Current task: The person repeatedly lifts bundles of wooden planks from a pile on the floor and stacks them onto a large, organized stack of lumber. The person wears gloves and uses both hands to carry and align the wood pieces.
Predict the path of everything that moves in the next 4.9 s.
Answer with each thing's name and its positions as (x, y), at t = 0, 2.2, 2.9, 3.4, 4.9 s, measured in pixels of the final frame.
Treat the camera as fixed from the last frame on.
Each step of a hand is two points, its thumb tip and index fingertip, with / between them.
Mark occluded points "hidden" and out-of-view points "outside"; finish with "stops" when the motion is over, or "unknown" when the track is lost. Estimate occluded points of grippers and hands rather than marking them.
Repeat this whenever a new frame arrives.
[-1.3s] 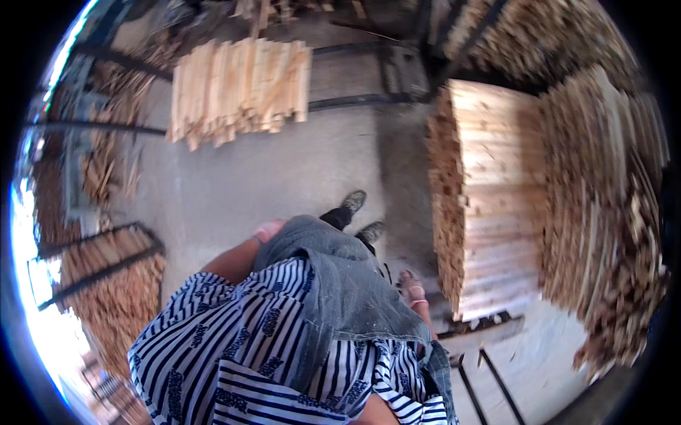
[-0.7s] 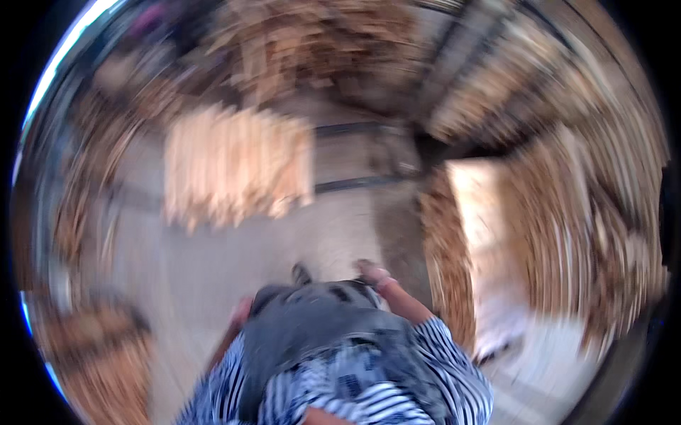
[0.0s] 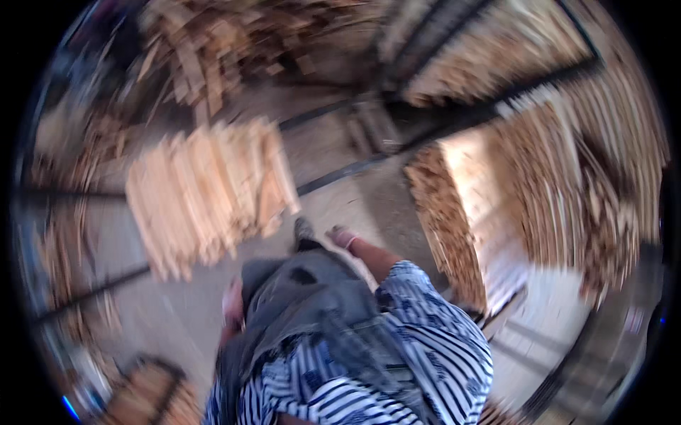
long wooden plank: hidden (172, 213) (172, 211) (330, 254) (544, 215)
short wooden plank: hidden (157, 198) (169, 208) (378, 345) (571, 239)
left hand: (242, 289)/(240, 280) (209, 244)/(203, 235) (170, 201)/(185, 195) (330, 309)/(341, 272) (528, 229)/(532, 216)
right hand: (326, 240)/(326, 238) (196, 237)/(206, 230) (206, 248)/(212, 224) (319, 305)/(329, 273) (517, 225)/(524, 217)

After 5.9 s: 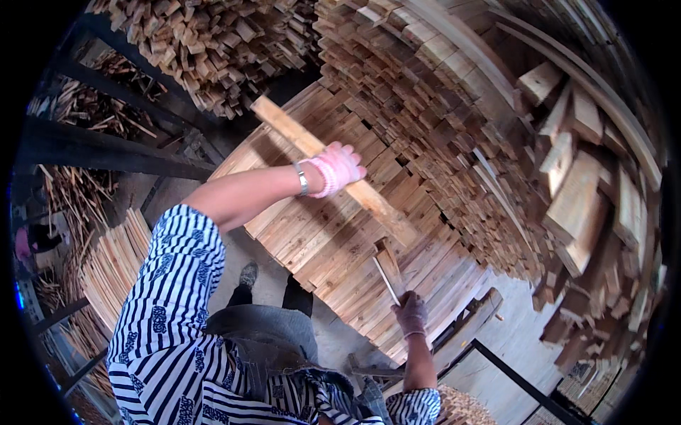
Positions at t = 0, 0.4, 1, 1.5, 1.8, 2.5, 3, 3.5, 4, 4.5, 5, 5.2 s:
long wooden plank: (332, 168) (355, 147) (352, 153) (353, 150) (350, 150) (335, 147) stops
short wooden plank: (396, 285) (394, 294) (438, 253) (442, 250) (445, 250) (442, 258) stops
long wooden plank: hidden hidden hidden hidden hidden (349, 247) (226, 262) (225, 298) (195, 298) (144, 292) (197, 297) (204, 303)
left hand: (341, 179)/(347, 173) (366, 155)/(372, 153) (370, 158)/(367, 149) (359, 151)/(365, 149) (361, 153)/(364, 150) (348, 259)/(355, 228) (194, 296)/(194, 280) (151, 309)/(148, 318) (147, 305)/(146, 308) (147, 321)/(160, 318) (130, 315)/(124, 313) (131, 319)/(127, 317)
right hand: (393, 307)/(405, 296) (393, 313)/(403, 298) (441, 267)/(446, 248) (445, 251)/(445, 243) (449, 259)/(449, 247) (336, 313)/(351, 289) (249, 301)/(250, 288) (236, 335)/(249, 326) (199, 327)/(211, 314) (141, 298)/(151, 299) (203, 327)/(210, 313) (211, 329)/(217, 314)

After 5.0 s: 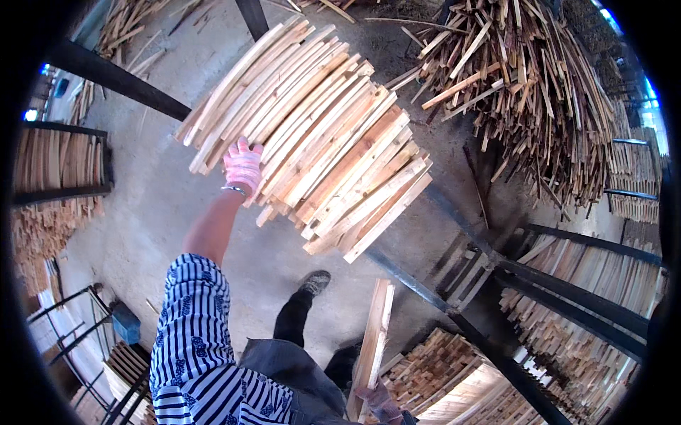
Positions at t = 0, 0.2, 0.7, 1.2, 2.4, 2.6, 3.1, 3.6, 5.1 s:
long wooden plank: (370, 351) (355, 346) (417, 335) (482, 388) (352, 372) (397, 363) (477, 419) outside (440, 389)
short wooden plank: hidden hidden hidden hidden (384, 203) (419, 260) outside outside outside
left hand: (260, 166)/(259, 147) (258, 177)/(256, 160) (375, 351)/(370, 312) (406, 419)/(416, 395) (360, 221)/(354, 201) (378, 279)/(389, 259) outside/(441, 424) outside (434, 386)/(433, 384)
right hand: (356, 386)/(362, 374) (342, 378)/(351, 365) (358, 394)/(374, 359) (434, 423)/(447, 392) (317, 405)/(333, 403) (342, 394)/(372, 390) outside/(412, 418) outside outside

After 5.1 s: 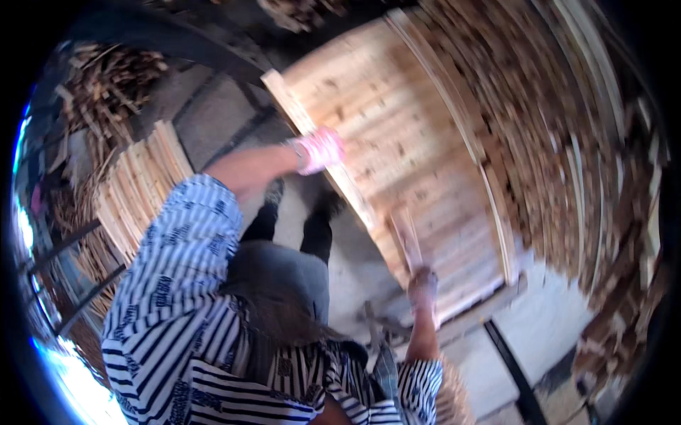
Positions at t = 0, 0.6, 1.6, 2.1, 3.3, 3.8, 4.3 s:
short wooden plank: (415, 260) (404, 275) (418, 281) stops
left hand: (326, 156)/(328, 155) (313, 163)/(329, 155) (203, 272)/(201, 261) (176, 286)/(182, 284) (141, 261)/(150, 255) (138, 257)/(149, 258) (135, 257)/(146, 253)
right hand: (415, 277)/(423, 269) (408, 282)/(418, 269) (274, 264)/(283, 245) (208, 234)/(219, 215) (129, 205)/(142, 193) (124, 212)/(139, 198) (116, 209)/(131, 196)

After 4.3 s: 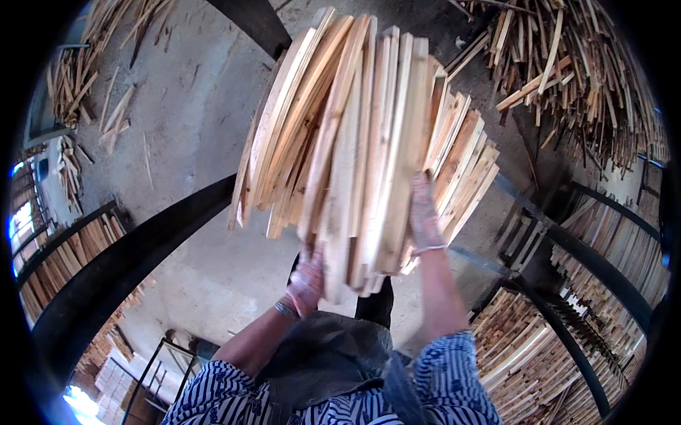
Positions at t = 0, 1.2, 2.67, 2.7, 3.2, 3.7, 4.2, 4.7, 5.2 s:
bundle of wooden planks: (367, 165) (392, 174) (475, 360) (477, 364) (495, 399) (506, 399) (507, 383) (508, 374) (513, 373)
left hand: (322, 249)/(320, 239) (353, 175)/(352, 163) (447, 377)/(440, 326) (456, 382)/(449, 331) (508, 396)/(503, 377) (518, 388)/(509, 382) (514, 373)/(507, 369) (517, 365)/(514, 355) (528, 348)/(534, 326)
right hand: (421, 170)/(425, 171) (428, 185)/(425, 181) (459, 400)/(469, 354) (462, 403)/(472, 359) (485, 418)/(488, 400) (490, 404)/(491, 394) (494, 385)/(488, 378) (472, 382)/(467, 387) (488, 388)/(486, 390)

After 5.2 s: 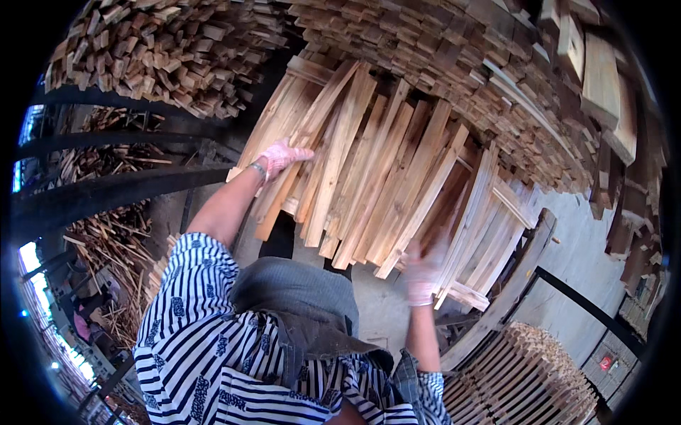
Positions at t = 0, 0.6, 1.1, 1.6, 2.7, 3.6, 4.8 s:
bundle of wooden planks: (372, 181) (361, 164) (375, 155) (346, 161) (352, 162) (364, 160) (332, 157)
left hand: (313, 154)/(289, 140) (293, 141)/(276, 123) (289, 136)/(278, 120) (282, 132)/(278, 122) (275, 113)/(268, 106) (297, 125)/(266, 94) (296, 123)/(266, 93)
right hand: (410, 238)/(442, 225) (331, 159)/(363, 146) (331, 151)/(368, 139) (290, 140)/(325, 135) (281, 116)/(313, 122) (359, 171)/(391, 159) (295, 151)/(322, 147)

